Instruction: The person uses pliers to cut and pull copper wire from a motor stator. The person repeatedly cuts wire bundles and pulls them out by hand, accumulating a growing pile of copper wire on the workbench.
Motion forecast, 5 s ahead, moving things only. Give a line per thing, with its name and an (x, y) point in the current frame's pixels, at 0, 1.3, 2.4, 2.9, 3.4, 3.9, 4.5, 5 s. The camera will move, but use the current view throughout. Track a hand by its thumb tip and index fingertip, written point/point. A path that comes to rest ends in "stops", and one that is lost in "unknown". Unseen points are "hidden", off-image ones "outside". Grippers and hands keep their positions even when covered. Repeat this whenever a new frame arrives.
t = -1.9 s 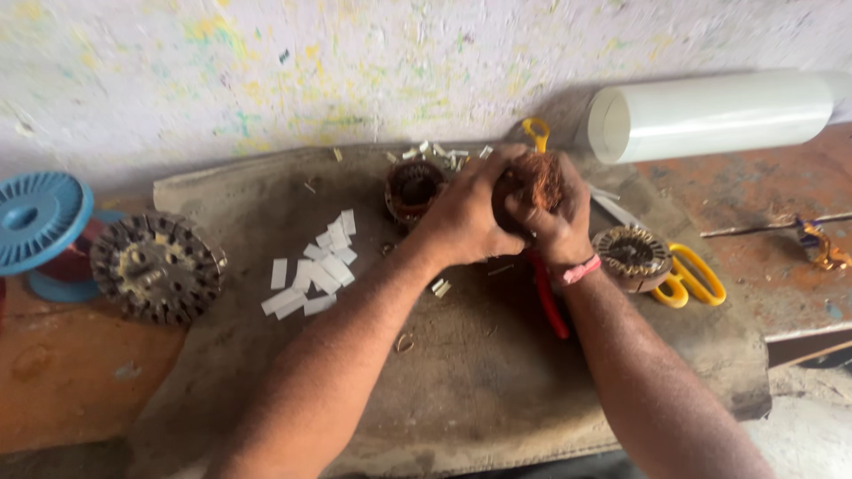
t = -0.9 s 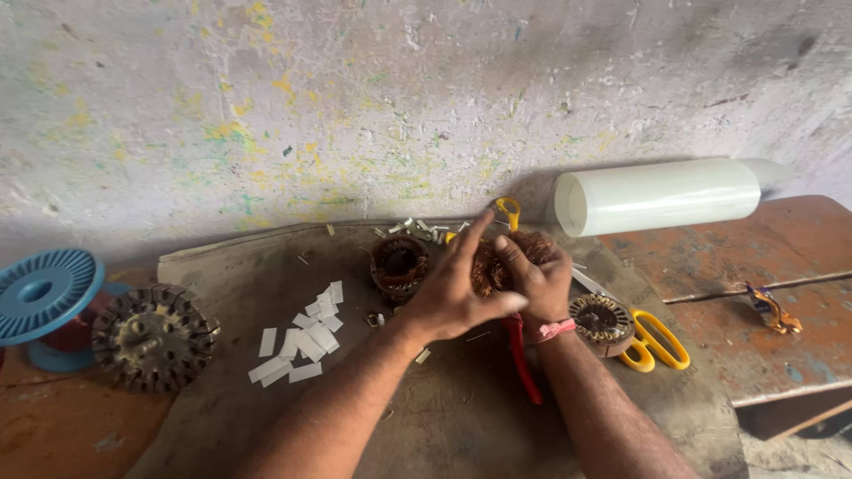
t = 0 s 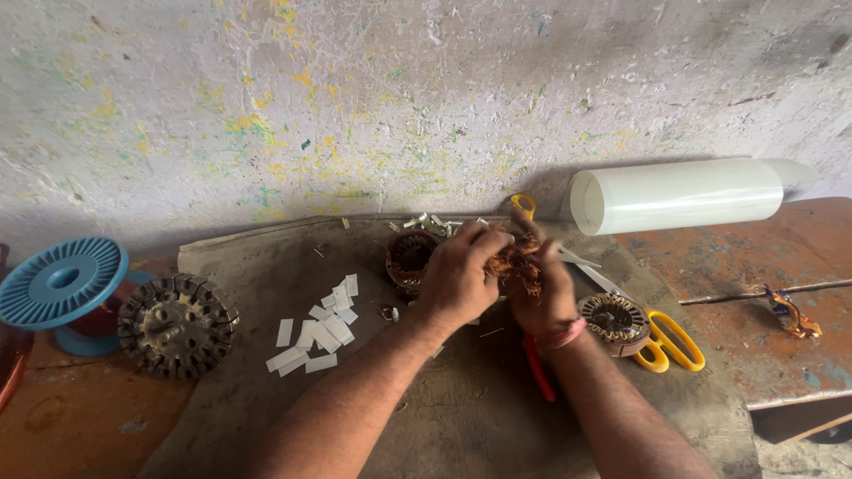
ball of scrap copper wire: (515, 262) (473, 245) (486, 281) (499, 247) (492, 269) (504, 261) (518, 251) (514, 252)
left hand: (498, 271)/(506, 241) (478, 230)/(467, 209) (492, 235)/(494, 257) (490, 237)/(483, 219) (474, 224)/(502, 241) (496, 251)/(498, 269) (494, 238)/(495, 220) (484, 236)/(498, 251)
right hand: (563, 235)/(515, 210) (478, 283)/(505, 234) (474, 295)/(491, 265) (553, 257)/(532, 196) (473, 280)/(497, 239) (492, 257)/(507, 264) (532, 236)/(518, 216) (489, 266)/(491, 257)

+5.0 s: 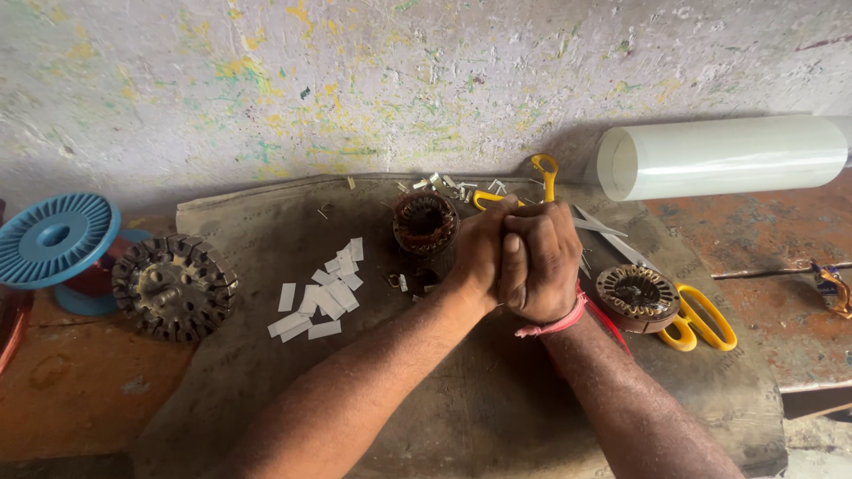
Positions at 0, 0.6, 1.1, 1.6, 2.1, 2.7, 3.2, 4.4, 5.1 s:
ball of scrap copper wire: (538, 218) (533, 218) (492, 250) (512, 242) (530, 234) hidden hidden hidden (516, 235)
left hand: (504, 200)/(519, 217) (511, 193)/(512, 176) (478, 178)/(521, 205) (502, 211)/(515, 225) (523, 215)/(525, 211) (496, 194)/(518, 218) (496, 203)/(503, 231) (509, 214)/(520, 229) (485, 184)/(512, 200)
right hand: (509, 233)/(511, 223) (612, 202)/(535, 169) (475, 274)/(495, 222) (504, 232)/(514, 237) (590, 195)/(517, 187) (498, 240)/(502, 228) (511, 235)/(514, 224) (503, 236)/(509, 245) (540, 207)/(525, 203)

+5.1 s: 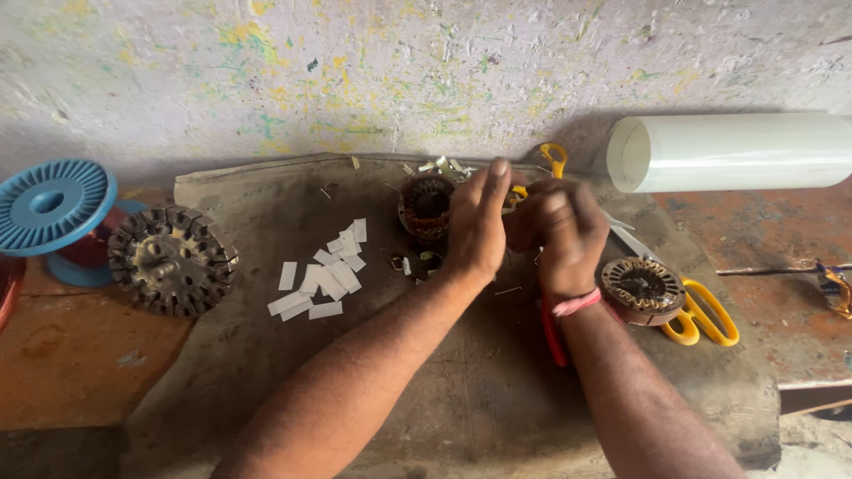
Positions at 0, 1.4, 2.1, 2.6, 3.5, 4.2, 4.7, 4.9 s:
ball of scrap copper wire: (530, 221) (543, 215) (537, 216) (533, 216) hidden (531, 213) (774, 204) (729, 237)
left hand: (502, 166)/(526, 185) (515, 185)/(524, 158) (510, 202)/(525, 213) (526, 188)/(523, 191) (518, 196)/(534, 213) (459, 137)/(458, 119) (440, 187)/(421, 186) (444, 193)/(435, 183)
right hand: (556, 193)/(539, 189) (527, 209)/(527, 184) (518, 217)/(522, 225) (604, 183)/(529, 173) (528, 212)/(531, 227) (506, 228)/(531, 181) (733, 219)/(749, 215) (717, 237)/(720, 233)

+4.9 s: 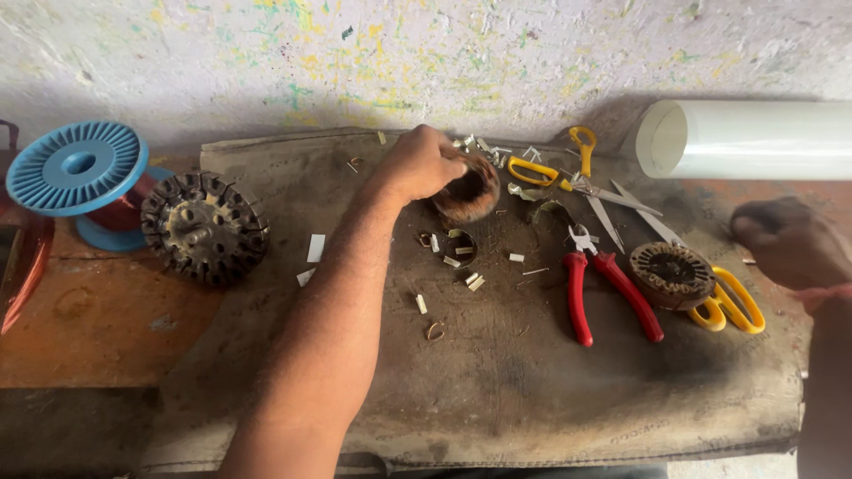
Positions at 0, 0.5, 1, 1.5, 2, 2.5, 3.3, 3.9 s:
ball of scrap copper wire: (756, 222) (779, 239) stops
motor stator with copper windings: (466, 188) (496, 216) (508, 211) (525, 211) (529, 207) (527, 203) (522, 208) (549, 204)
left hand: (470, 169)/(460, 160) (517, 192)/(510, 186) (519, 181)/(477, 153) (535, 176)/(520, 178) (533, 169)/(511, 186) (536, 169)/(514, 177) (533, 182)/(505, 176) (548, 172)/(544, 154)
right hand: (744, 222)/(747, 218) (533, 236)/(537, 187) (531, 221)/(528, 183) (542, 216)/(537, 173) (534, 215)/(536, 173) (535, 214)/(537, 173) (545, 216)/(538, 184) (545, 193)/(550, 162)

